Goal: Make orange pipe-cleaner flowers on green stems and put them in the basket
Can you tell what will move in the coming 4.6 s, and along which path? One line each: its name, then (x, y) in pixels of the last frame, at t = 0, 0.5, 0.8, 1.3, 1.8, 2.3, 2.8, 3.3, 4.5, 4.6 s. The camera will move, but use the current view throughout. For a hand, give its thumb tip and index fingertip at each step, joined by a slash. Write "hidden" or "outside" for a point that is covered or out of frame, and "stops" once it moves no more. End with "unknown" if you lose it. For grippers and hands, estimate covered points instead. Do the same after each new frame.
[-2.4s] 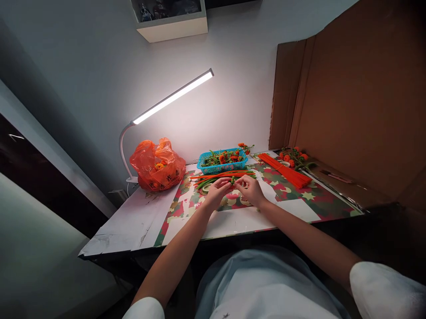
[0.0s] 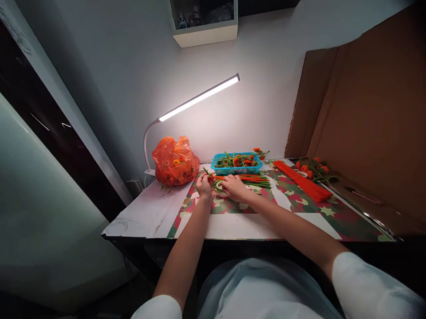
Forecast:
orange pipe-cleaner flower on green stem: (208, 175) (239, 186) (241, 190) (242, 187) (248, 192) (253, 193) stops
roll of green floral tape: (220, 185) (275, 202) (267, 202) (269, 193) (258, 201) (258, 202) (258, 204) (258, 206) hidden hidden
left hand: (208, 175)/(207, 175) (241, 187)/(238, 186) (243, 189)/(241, 188) (243, 189)/(240, 187) (247, 191)/(248, 191) (253, 199)/(255, 194) (254, 197)/(253, 196) (252, 196)/(250, 197) (253, 198)/(249, 197) (254, 197)/(248, 194)
right hand: (224, 190)/(223, 190) (276, 209)/(271, 205) (264, 206)/(262, 208) (260, 188)/(260, 192) (257, 194)/(257, 198) stops

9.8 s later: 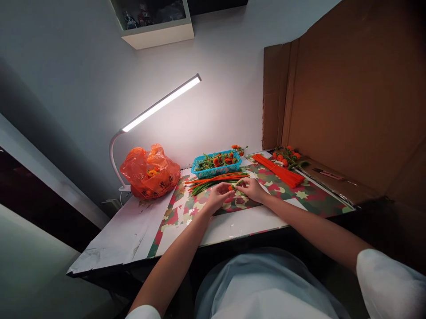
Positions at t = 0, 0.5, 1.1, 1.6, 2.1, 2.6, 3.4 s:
orange pipe-cleaner flower on green stem: (232, 187) (233, 186) (233, 189) (233, 190) (234, 193) (233, 196) (232, 189)
left hand: (236, 192)/(233, 187) (236, 190)/(234, 185) (232, 184)/(235, 191) (232, 185)/(234, 188) (237, 191)/(233, 193) stops

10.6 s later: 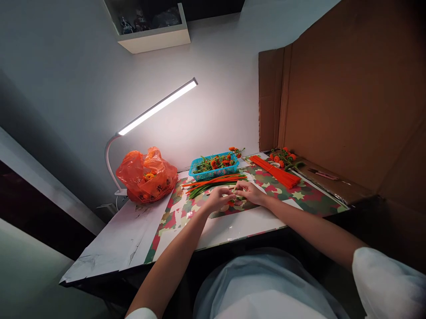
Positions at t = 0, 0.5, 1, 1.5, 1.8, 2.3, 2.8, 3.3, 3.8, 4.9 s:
orange pipe-cleaner flower on green stem: (233, 196) (230, 200) (233, 190) (235, 188) (232, 187) (231, 195) (233, 189) (233, 189) (232, 200) (236, 193)
left hand: (237, 195)/(235, 199) (234, 195)/(235, 201) (236, 191)/(235, 195) (237, 190)/(235, 194) (234, 188)/(233, 190) (236, 191)/(237, 197) (236, 189)/(234, 195) (237, 190)/(234, 193) (237, 193)/(234, 198) (224, 177)/(219, 183)

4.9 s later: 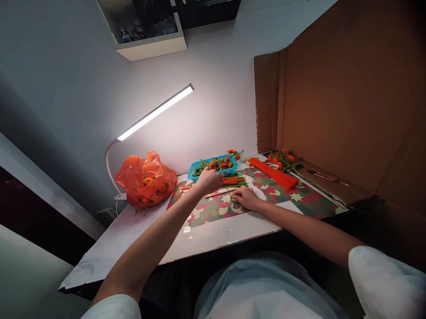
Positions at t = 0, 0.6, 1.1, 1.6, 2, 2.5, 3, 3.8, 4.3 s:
orange pipe-cleaner flower on green stem: (234, 196) (220, 193) (218, 194) (225, 190) (224, 186) (226, 186) (225, 186) stops
small green flower calyx: hidden (217, 183) (219, 185) (219, 187) (223, 186) stops
left hand: (222, 180)/(217, 185) (217, 180)/(220, 184) (219, 183)/(221, 185) (217, 182)/(224, 183) (221, 185)/(222, 184) (225, 189)/(225, 183) (222, 187)/(223, 183) (225, 188)/(223, 191) (224, 192)/(223, 195)
right hand: (232, 197)/(229, 201) (221, 194)/(220, 191) (216, 198)/(215, 194) (220, 192)/(220, 187) (228, 187)/(227, 187) (229, 186)/(229, 190) (229, 183)/(232, 192) (228, 188)/(232, 195) (228, 189)/(227, 190)

